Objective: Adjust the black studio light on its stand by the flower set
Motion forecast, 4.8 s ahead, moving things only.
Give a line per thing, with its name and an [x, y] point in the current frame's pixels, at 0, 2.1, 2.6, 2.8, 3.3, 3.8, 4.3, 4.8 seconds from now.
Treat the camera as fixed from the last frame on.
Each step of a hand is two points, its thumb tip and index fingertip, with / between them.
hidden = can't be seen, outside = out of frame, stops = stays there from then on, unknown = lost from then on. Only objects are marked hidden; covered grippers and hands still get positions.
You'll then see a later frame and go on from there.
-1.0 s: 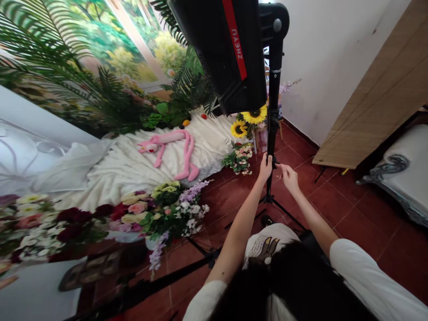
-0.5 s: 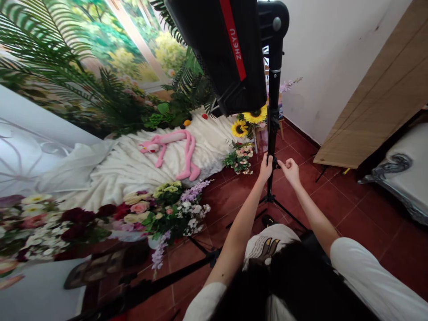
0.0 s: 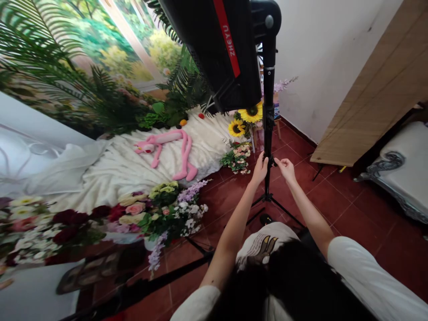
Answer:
left hand: [267, 158]/[267, 152] [111, 294]/[121, 284] [113, 294]/[119, 284] [111, 299]/[117, 287] [113, 298]/[120, 286] [113, 299]/[123, 285] [116, 294]/[114, 287] [120, 292]/[111, 290]
right hand: [276, 158]/[281, 163] [101, 290]/[135, 275] [101, 291]/[120, 282] [108, 288]/[121, 283] [120, 278]/[126, 276] [112, 278]/[118, 276] [101, 317]/[84, 310] outside

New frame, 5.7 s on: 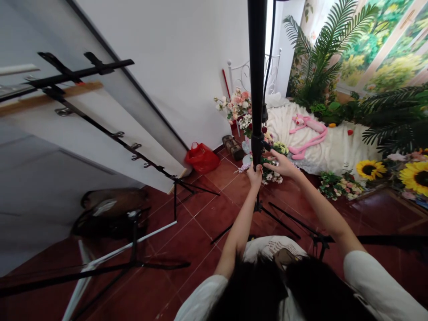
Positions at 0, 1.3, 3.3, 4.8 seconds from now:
round black studio light on stand: [257, 36] [258, 37] [266, 15] hidden
left hand: [258, 164]/[260, 169] [258, 164]/[260, 169] [260, 164]/[261, 168] [392, 218]/[390, 223]

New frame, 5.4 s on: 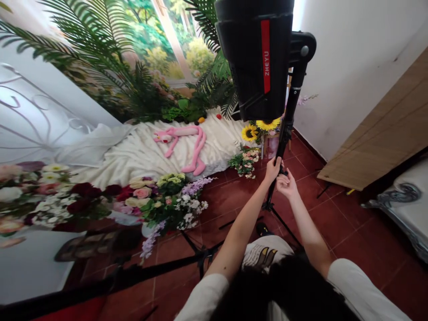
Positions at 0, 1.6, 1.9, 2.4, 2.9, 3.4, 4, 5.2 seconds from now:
black studio light with red stripe, on stand: [257, 61] [265, 65] [260, 95] [260, 107] stops
left hand: [279, 157]/[282, 164] [271, 153]/[283, 160] unknown
right hand: [285, 169]/[289, 179] [274, 133]/[287, 122] [273, 146]/[281, 139] [273, 164]/[282, 153] [283, 188]/[280, 186] [289, 178]/[286, 173] [283, 184]/[278, 180] [281, 183]/[274, 184]

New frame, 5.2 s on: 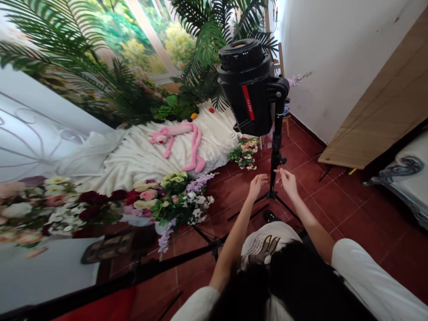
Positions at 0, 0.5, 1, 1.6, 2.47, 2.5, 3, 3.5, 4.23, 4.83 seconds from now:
left hand: [262, 174]/[266, 176] [183, 253]/[193, 257] unknown
right hand: [281, 168]/[274, 171] [254, 186]/[251, 191] [223, 207]/[225, 211] [184, 239]/[194, 241] [127, 258]/[149, 255] [127, 257]/[148, 255] [125, 257]/[142, 257] unknown

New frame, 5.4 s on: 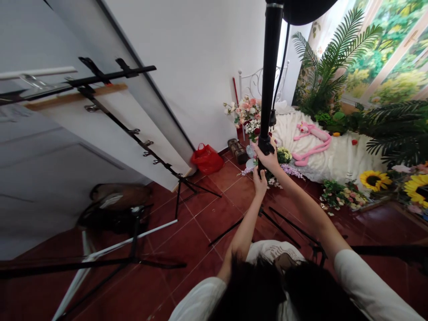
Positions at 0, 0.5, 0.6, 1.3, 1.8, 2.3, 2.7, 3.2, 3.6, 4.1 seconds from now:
round black studio light on stand: [291, 9] [296, 39] [288, 46] [288, 49] [288, 51] [289, 45] [289, 46] [289, 46] stops
left hand: [262, 170]/[262, 167] [253, 169]/[259, 165] unknown
right hand: [253, 143]/[257, 136] [253, 162]/[259, 153] [253, 166]/[258, 157] [271, 180]/[266, 173] [268, 171]/[263, 168] [267, 166]/[266, 167] [264, 167]/[265, 170] [268, 166]/[268, 172] [270, 163]/[266, 169] [288, 181]/[282, 184]

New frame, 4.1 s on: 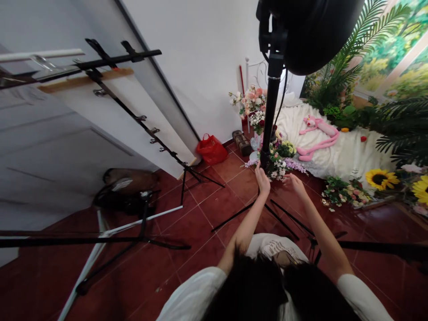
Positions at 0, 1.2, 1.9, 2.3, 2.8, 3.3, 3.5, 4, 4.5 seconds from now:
left hand: [260, 168]/[260, 162] [427, 237]/outside outside outside/[427, 251] outside/[426, 252] [420, 246]/[422, 241] [417, 247]/[417, 239] outside/[422, 250] outside/[427, 252]
right hand: [290, 174]/[284, 177] [426, 280]/[420, 274] [425, 268]/[412, 267] [424, 263]/[422, 266] outside outside outside outside unknown

